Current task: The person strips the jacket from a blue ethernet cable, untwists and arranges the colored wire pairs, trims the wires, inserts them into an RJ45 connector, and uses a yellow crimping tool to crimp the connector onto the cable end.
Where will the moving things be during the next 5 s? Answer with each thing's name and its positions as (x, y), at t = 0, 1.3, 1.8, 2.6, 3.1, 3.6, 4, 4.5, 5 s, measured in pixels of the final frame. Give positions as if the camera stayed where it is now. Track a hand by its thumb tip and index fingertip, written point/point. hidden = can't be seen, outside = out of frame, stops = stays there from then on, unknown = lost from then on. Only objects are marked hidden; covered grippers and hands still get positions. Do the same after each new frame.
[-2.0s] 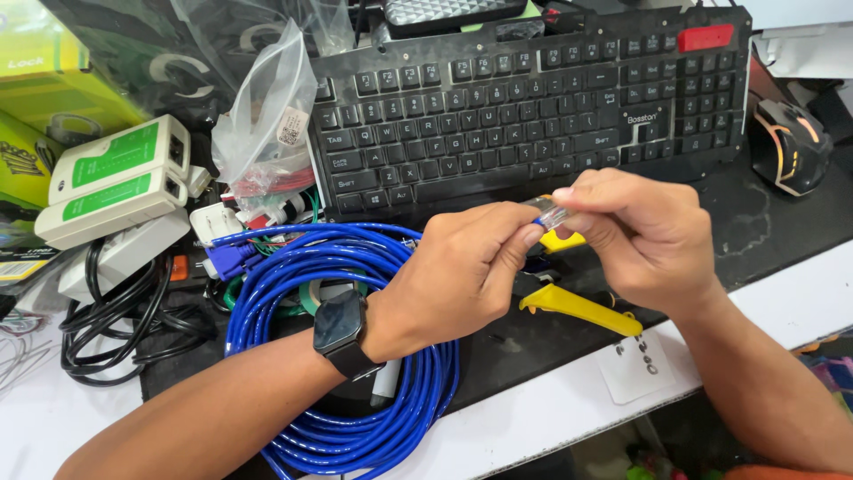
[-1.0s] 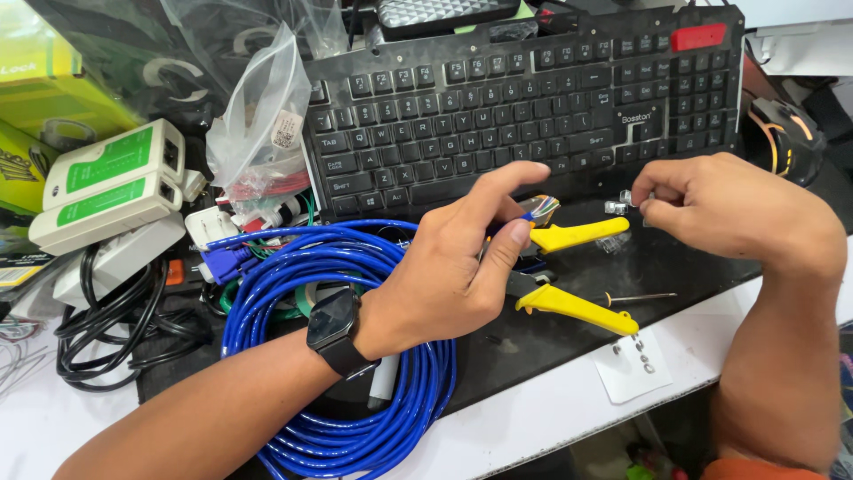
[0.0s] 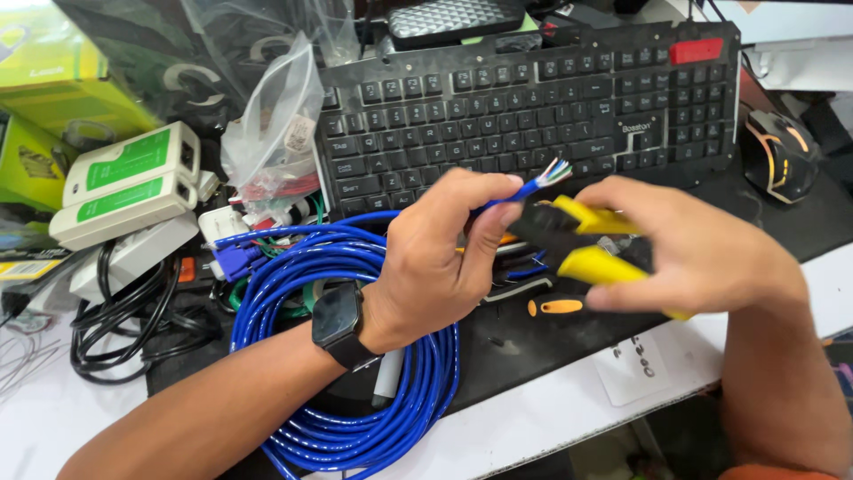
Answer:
coiled blue ethernet cable: (346, 344) (346, 344) (347, 343) (347, 345) (355, 351) (367, 362) (355, 347) (287, 359) (305, 351)
yellow-handled crimping tool: (576, 240) (574, 189) (577, 187) (598, 188) (671, 158) (645, 154) (644, 146) (674, 119) (716, 99)
left hand: (511, 207)/(510, 185) (536, 235)/(548, 205) (523, 244)/(542, 209) (522, 229)/(534, 203) (538, 239)/(553, 219) (483, 235)/(437, 192) (462, 294)/(396, 268) (403, 347)/(390, 340) (549, 233)/(564, 181)
right hand: (594, 301)/(574, 214) (555, 241)/(546, 208) (550, 228)/(553, 211) (588, 274)/(557, 162) (613, 213)/(607, 167) (563, 204)/(569, 167) (559, 189)/(564, 155) (589, 159)/(600, 127) (617, 141)/(629, 107)

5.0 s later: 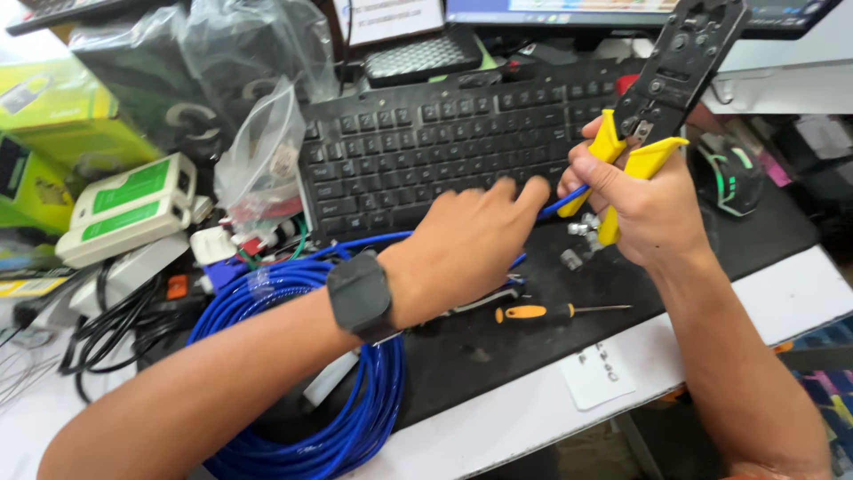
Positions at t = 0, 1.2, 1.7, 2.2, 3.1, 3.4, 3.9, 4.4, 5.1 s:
yellow-handled crimping tool: (650, 123) (595, 177) (580, 191) (550, 213) (528, 216) (526, 219) (533, 241) (528, 260) (621, 169)
left hand: (523, 249)/(533, 199) (515, 218)/(547, 163) (523, 232)/(537, 195) (522, 227)/(525, 215) (511, 229)/(521, 212) (509, 245)/(512, 208) (503, 270)/(520, 237) (529, 311)/(527, 257) (511, 222)/(515, 217)
right hand: (581, 162)/(590, 132) (569, 251)/(546, 167) (545, 264)/(538, 173) (527, 275)/(527, 177) (518, 254)/(532, 182) (522, 257)/(534, 195) (543, 236)/(549, 186) (553, 239)/(542, 203) (572, 250)/(583, 154)

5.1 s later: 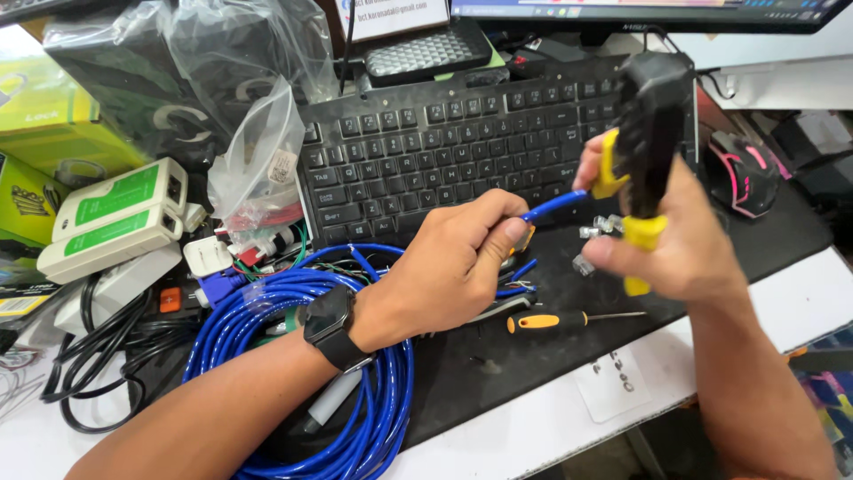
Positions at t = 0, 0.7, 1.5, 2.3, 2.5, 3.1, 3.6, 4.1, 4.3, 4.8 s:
yellow-handled crimping tool: (640, 173) (536, 312) stops
left hand: (520, 227)/(523, 221) (505, 204)/(513, 180) (516, 291)/(544, 285) (529, 236)/(537, 245) (522, 228)/(525, 243) (562, 266)/(544, 265) (566, 264)/(518, 271) (571, 320)/(528, 320) (569, 301)/(517, 315) (548, 259)/(542, 249)
right hand: (583, 255)/(594, 155) (527, 360)/(507, 263) (537, 231)/(539, 269) (561, 215)/(548, 216) (554, 248)/(550, 216) (568, 231)/(542, 238) (574, 210)/(545, 229) (547, 277)/(542, 299) (538, 258)/(531, 279) (578, 219)/(556, 217)

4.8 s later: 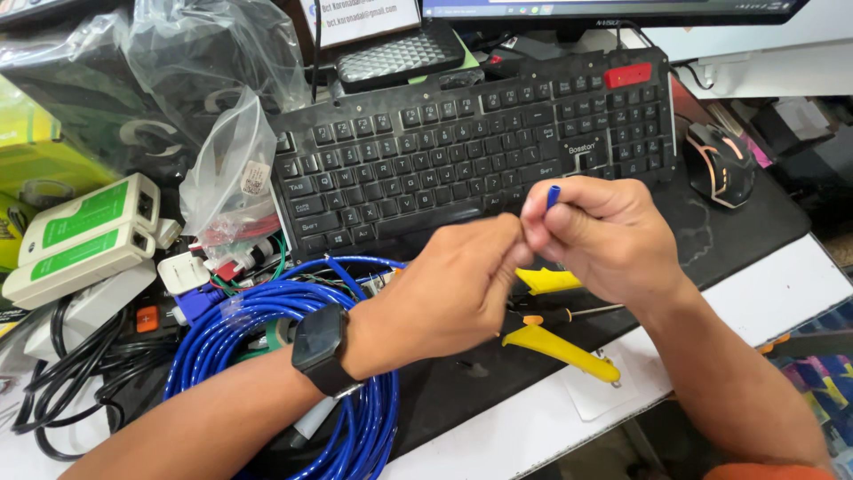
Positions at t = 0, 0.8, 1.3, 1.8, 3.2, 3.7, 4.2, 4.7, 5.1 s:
short piece of blue cable jacket: hidden hidden hidden hidden hidden (544, 189) (792, 25) (674, 135) (604, 200)
left hand: (531, 260)/(524, 250) (540, 276)/(537, 255) (543, 261)/(527, 248) (515, 259)/(507, 260) (533, 249)/(493, 244) (515, 257)/(521, 248) (546, 275)/(517, 288) (530, 246)/(513, 241) (523, 233)/(536, 153)
right hand: (560, 217)/(538, 216) (564, 209)/(550, 229) (574, 193)/(554, 205) (509, 240)/(508, 200) (514, 193)/(515, 200) (553, 197)/(530, 219) (727, 46)/(736, 105) (563, 171)/(553, 176) (546, 221)/(541, 212)

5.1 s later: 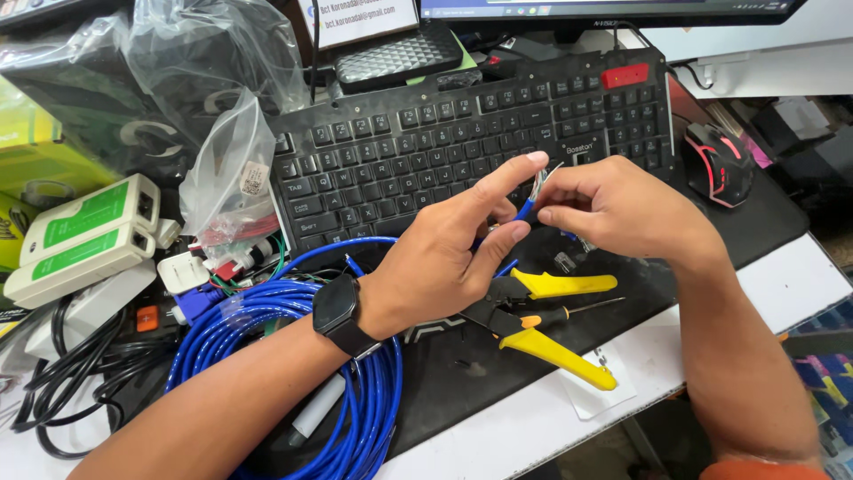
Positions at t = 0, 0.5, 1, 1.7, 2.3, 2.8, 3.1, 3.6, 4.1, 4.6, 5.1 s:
short piece of blue cable jacket: (602, 200) (534, 263) stops
left hand: (521, 233)/(534, 153) (524, 232)/(527, 142) (524, 231)/(510, 184) (520, 246)/(501, 195) (517, 235)/(507, 167) (510, 219)/(494, 184) (506, 210)/(493, 183) (522, 221)/(517, 212) (515, 214)/(514, 211) (502, 229)/(508, 235) (512, 205)/(515, 218)
right hand: (545, 221)/(540, 212) (566, 172)/(554, 138) (556, 187)/(545, 156) (542, 211)/(535, 162) (545, 208)/(537, 179) (534, 219)/(540, 205) (528, 234)/(533, 228) (537, 216)/(536, 164) (540, 214)/(534, 201) (538, 220)/(535, 219) (545, 209)/(544, 216)

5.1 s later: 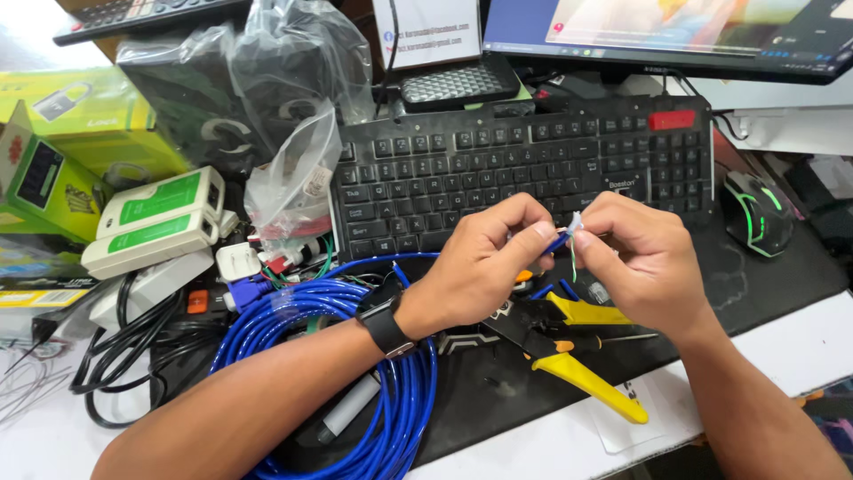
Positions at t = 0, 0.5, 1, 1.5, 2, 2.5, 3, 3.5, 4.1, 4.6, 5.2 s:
yellow-handled crimping tool: (554, 340) (554, 340) (554, 340) (554, 340) (554, 340) (554, 340) (560, 324) (596, 275) (552, 265) stops
left hand: (550, 231)/(551, 245) (536, 221)/(530, 227) (547, 232)/(549, 214) (549, 235)/(551, 238) (527, 229)/(541, 243) (514, 190)/(513, 189) (535, 203)/(552, 205) (560, 263)/(573, 246) (548, 288)/(568, 264) (536, 280)/(562, 258) (536, 289)/(563, 266)
right hand: (580, 239)/(578, 246) (559, 316)/(572, 257) (597, 232)/(614, 210) (590, 224)/(593, 190) (577, 236)/(584, 231) (582, 384)/(567, 259) (586, 375)/(552, 277) (610, 311)/(619, 204) (586, 309)/(582, 206) (585, 302)/(591, 206) (583, 307)/(591, 210)

